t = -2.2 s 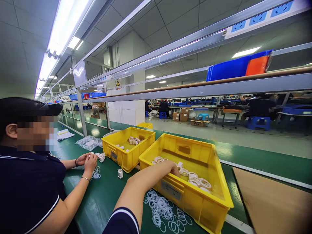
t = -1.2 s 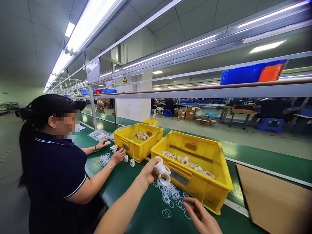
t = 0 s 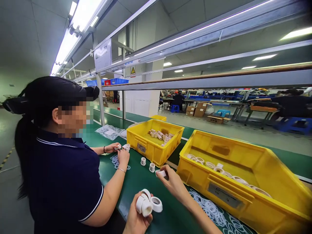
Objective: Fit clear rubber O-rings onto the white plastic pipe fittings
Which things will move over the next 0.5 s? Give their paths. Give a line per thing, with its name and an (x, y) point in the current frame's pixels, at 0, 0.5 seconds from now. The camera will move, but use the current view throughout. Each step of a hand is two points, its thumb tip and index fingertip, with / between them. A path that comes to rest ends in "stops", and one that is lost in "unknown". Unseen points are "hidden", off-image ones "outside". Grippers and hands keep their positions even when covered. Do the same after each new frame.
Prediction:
white plastic pipe fitting: (152, 168) (157, 178)
right hand: (157, 172)/(159, 173) (157, 180)/(159, 181)

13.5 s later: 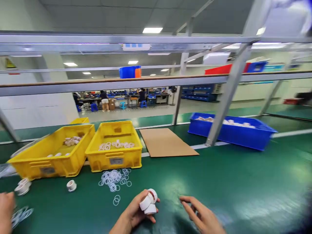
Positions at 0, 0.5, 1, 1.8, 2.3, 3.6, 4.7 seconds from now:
bunch of white plastic ring nuts: (149, 201) outside outside outside outside outside outside
white plastic ring nut: hidden (105, 203) (70, 194) (92, 217) stops
white plastic ring nut: hidden hidden hidden hidden (88, 229) (72, 180) (84, 191)
white plastic pipe fitting: (72, 186) (72, 186) (70, 196) (92, 215) stops
white plastic pipe fitting: hidden hidden hidden hidden hidden (69, 191) (83, 192)
left hand: (148, 189)/(157, 194) (89, 218)/(101, 212) outside/(81, 228) outside/(92, 225) outside/(84, 227) outside/(65, 233) outside/(68, 232)
right hand: (184, 204)/(180, 201) (105, 205)/(107, 207) (69, 198)/(71, 195) outside outside (71, 186)/(71, 183) (89, 192)/(86, 192)

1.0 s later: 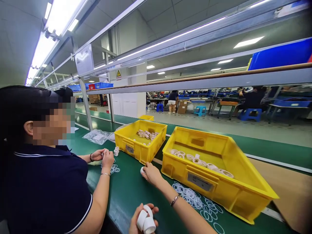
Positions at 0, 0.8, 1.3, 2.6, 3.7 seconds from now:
bunch of white plastic ring nuts: (146, 220) outside (150, 226) (139, 211) (140, 211)
white plastic ring nut: (143, 170) (165, 208) stops
white plastic ring nut: hidden hidden (172, 220) (146, 161) (155, 176)
white plastic pipe fitting: (143, 172) (165, 206) stops
white plastic pipe fitting: hidden hidden hidden (143, 168) (154, 177)
left hand: (142, 202)/(152, 205) (154, 217)/(164, 214) (146, 207)/(159, 210) (135, 197)/(141, 198) (137, 198)/(143, 199)
right hand: (142, 173)/(144, 172) (166, 227)/(164, 229) (173, 230)/(172, 232) (145, 165)/(145, 163) (159, 181)/(156, 179)

